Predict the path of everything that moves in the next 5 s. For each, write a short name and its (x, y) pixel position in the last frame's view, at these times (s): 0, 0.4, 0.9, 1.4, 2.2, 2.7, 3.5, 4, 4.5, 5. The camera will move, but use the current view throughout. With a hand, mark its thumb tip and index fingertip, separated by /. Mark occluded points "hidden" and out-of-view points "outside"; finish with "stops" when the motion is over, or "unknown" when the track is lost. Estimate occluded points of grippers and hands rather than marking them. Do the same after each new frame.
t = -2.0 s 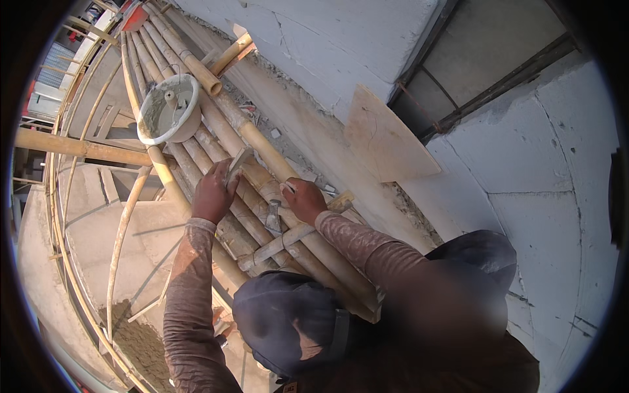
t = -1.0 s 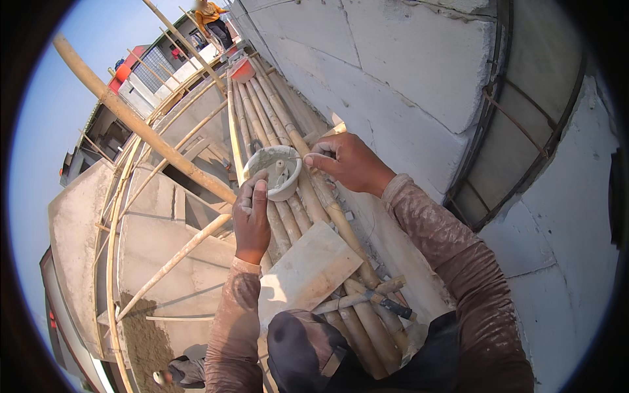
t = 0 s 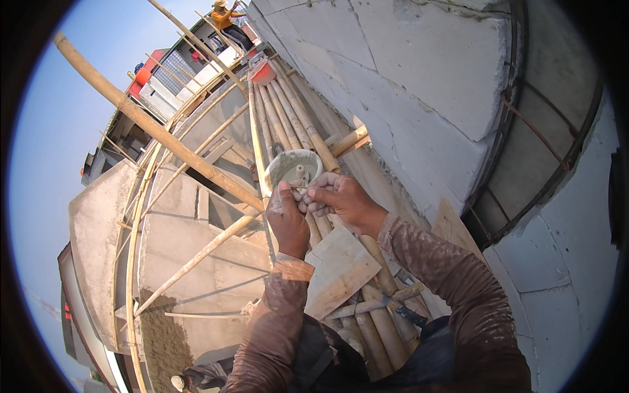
wooden-handled hatchet: (389, 302) (389, 302) (389, 302) (389, 302) (389, 302) (389, 302) (391, 300) (387, 291) (396, 282) (430, 282)
small metal nail: (302, 193) (305, 189) hidden hidden hidden hidden hidden hidden (380, 223) (397, 228)
left hand: (281, 183)/(301, 184) (284, 179)/(296, 181) (313, 177)/(318, 181) (306, 175)/(316, 185) (306, 177)/(310, 185) (275, 177)/(287, 177) (401, 241)/(400, 245) (361, 217)/(366, 214) (380, 224)/(383, 222) (397, 235)/(397, 234)
right hand: (310, 190)/(310, 191) (317, 185)/(319, 184) (334, 174)/(338, 178) (334, 179)/(342, 181) (344, 197)/(353, 189) (396, 203)/(400, 190) (398, 321)/(404, 308) (397, 314)/(404, 303) (408, 304)/(415, 294) (431, 317)/(439, 313)

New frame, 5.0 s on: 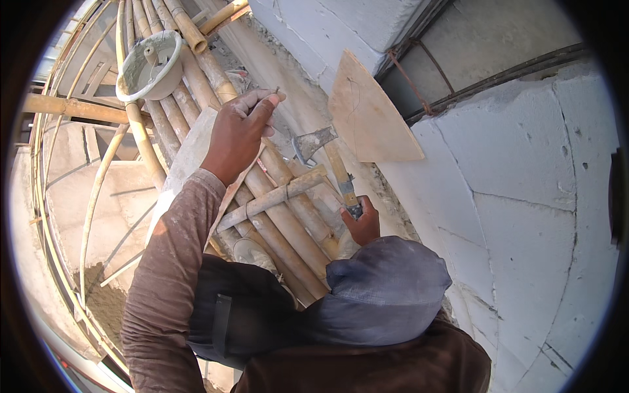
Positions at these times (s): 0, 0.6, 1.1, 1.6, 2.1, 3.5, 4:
wooden-handled hatchet: (336, 167) (424, 224) (443, 195) (402, 155) (396, 152) (395, 154) (425, 159)
small metal nail: (276, 92) (387, 148) (396, 152) (403, 153) (404, 154) (403, 155) (401, 151)
left hand: (277, 102)/(279, 102) (384, 145)/(386, 145) (396, 152)/(397, 152) (405, 152)/(404, 150) (407, 154)/(403, 149) stops
right hand: (344, 210)/(353, 204) (413, 259)/(418, 257) (442, 258)/(441, 256) (447, 204)/(452, 179) (439, 191)/(437, 154) (443, 203)/(442, 161) (470, 211)/(476, 177)

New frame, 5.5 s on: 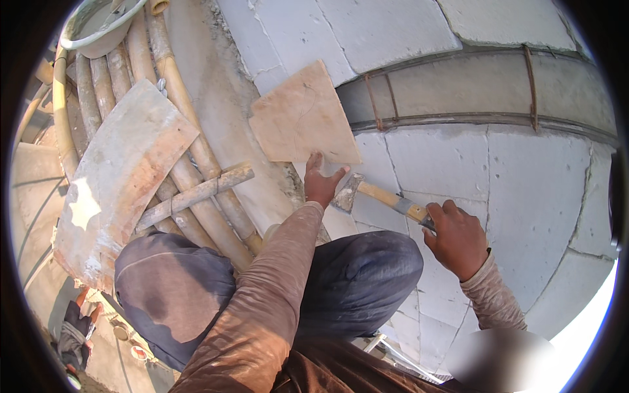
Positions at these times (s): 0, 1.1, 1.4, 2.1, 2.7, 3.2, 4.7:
wooden-handled hatchet: (383, 197) (379, 163) (360, 161) (339, 166) (342, 170) (335, 188) (343, 181)
left hand: (344, 168)/(317, 155) (333, 162)/(319, 151) (335, 162)/(321, 155) (332, 166)/(318, 157) (335, 165)/(317, 152) (330, 175)/(316, 156) (322, 168)/(311, 150)
right hand: (430, 230)/(437, 219) (430, 198)/(432, 179) (408, 206)/(413, 188) (389, 208)/(393, 181) (389, 210)/(399, 189) (379, 225)/(393, 217) (375, 214)/(387, 213)

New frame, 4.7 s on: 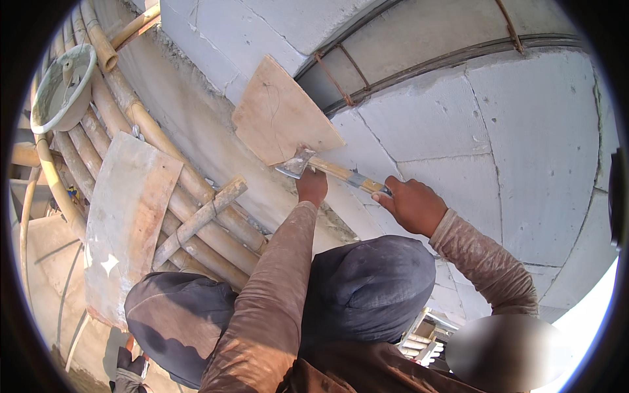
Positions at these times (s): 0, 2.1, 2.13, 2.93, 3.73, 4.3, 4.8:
long stained plywood board: (128, 226) (130, 229) (130, 230) (101, 251) (125, 236) (121, 226) (124, 231)
wooden-handled hatchet: (336, 172) (240, 199) (235, 202) (115, 231) (124, 225) (138, 249) (143, 254)
left hand: (320, 162)/(304, 148) (136, 307)/(126, 321) (131, 314)/(129, 326) (103, 367)/(97, 333) (135, 308)/(136, 286) (130, 293)/(130, 272) (135, 291)/(132, 270)
right hand: (377, 198)/(392, 193) (289, 201)/(294, 181) (280, 205)/(285, 185) (162, 239)/(157, 219) (167, 232)/(159, 214) (181, 235)/(169, 217) (182, 241)/(180, 222)

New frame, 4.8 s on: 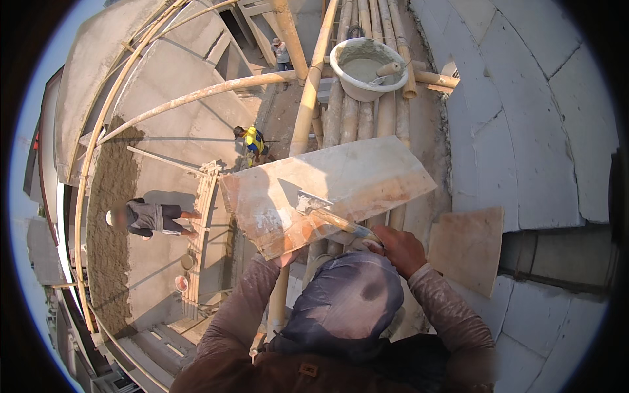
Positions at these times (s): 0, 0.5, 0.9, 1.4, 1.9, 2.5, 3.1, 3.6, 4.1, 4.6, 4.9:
long stained plywood board: (326, 191) (328, 191) (330, 191) (332, 187) (337, 189) (333, 173) (338, 156) (334, 141) (306, 121) (320, 124) (347, 125)
wooden-handled hatchet: (337, 220) (338, 223) (332, 223) (336, 211) (353, 197) (338, 203) (350, 197) (395, 111) (430, 141) (383, 222) (388, 231)
left hand: (288, 221)/(300, 211) (306, 233)/(316, 224) (303, 230)/(312, 220) (286, 221)/(307, 214) (311, 233)/(320, 228) (289, 223)/(288, 210) (291, 194)/(287, 179) (282, 152)/(251, 129) (252, 71)/(218, 56) (252, 59)/(221, 35) (274, 54)/(240, 15)
right hand: (369, 245)/(379, 236) (368, 249)/(379, 242) (366, 251)/(373, 238) (367, 245)/(378, 235) (373, 232)/(388, 225) (366, 201)/(367, 195) (373, 186)/(374, 182) (379, 151)/(386, 133) (409, 159)/(421, 148) (377, 228)/(384, 217) (381, 205)/(391, 199)

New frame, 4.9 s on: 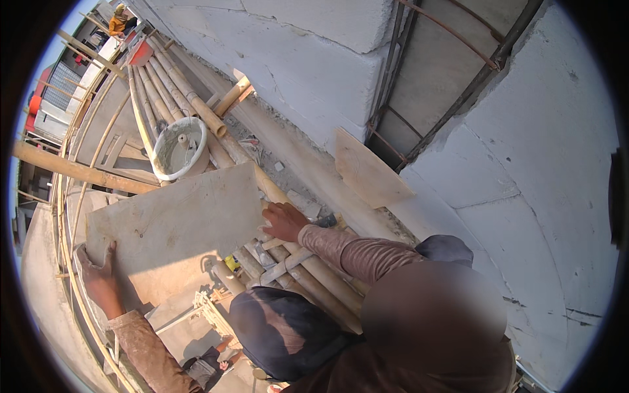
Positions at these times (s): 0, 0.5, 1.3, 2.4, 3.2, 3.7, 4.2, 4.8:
long stained plywood board: (177, 226) (156, 231) (170, 231) (164, 225) (160, 238) (182, 266) (237, 207) (220, 220)
small metal nail: hidden (172, 220) (174, 226) (175, 220) (173, 210) (253, 171) (282, 197) (261, 257)
left hand: (108, 245)/(81, 244) (120, 229)/(89, 224) (123, 240)/(93, 239) (131, 227)/(97, 224) (120, 234)/(89, 237) (134, 305)/(135, 307) (206, 254)/(204, 264) (262, 264)/(256, 252)
right hand: (264, 231)/(267, 218) (165, 212)/(176, 237) (171, 231)/(185, 236) (172, 223)/(179, 239) (175, 207)/(194, 224) (251, 172)/(260, 184) (279, 198)/(286, 204) (265, 250)/(270, 259)

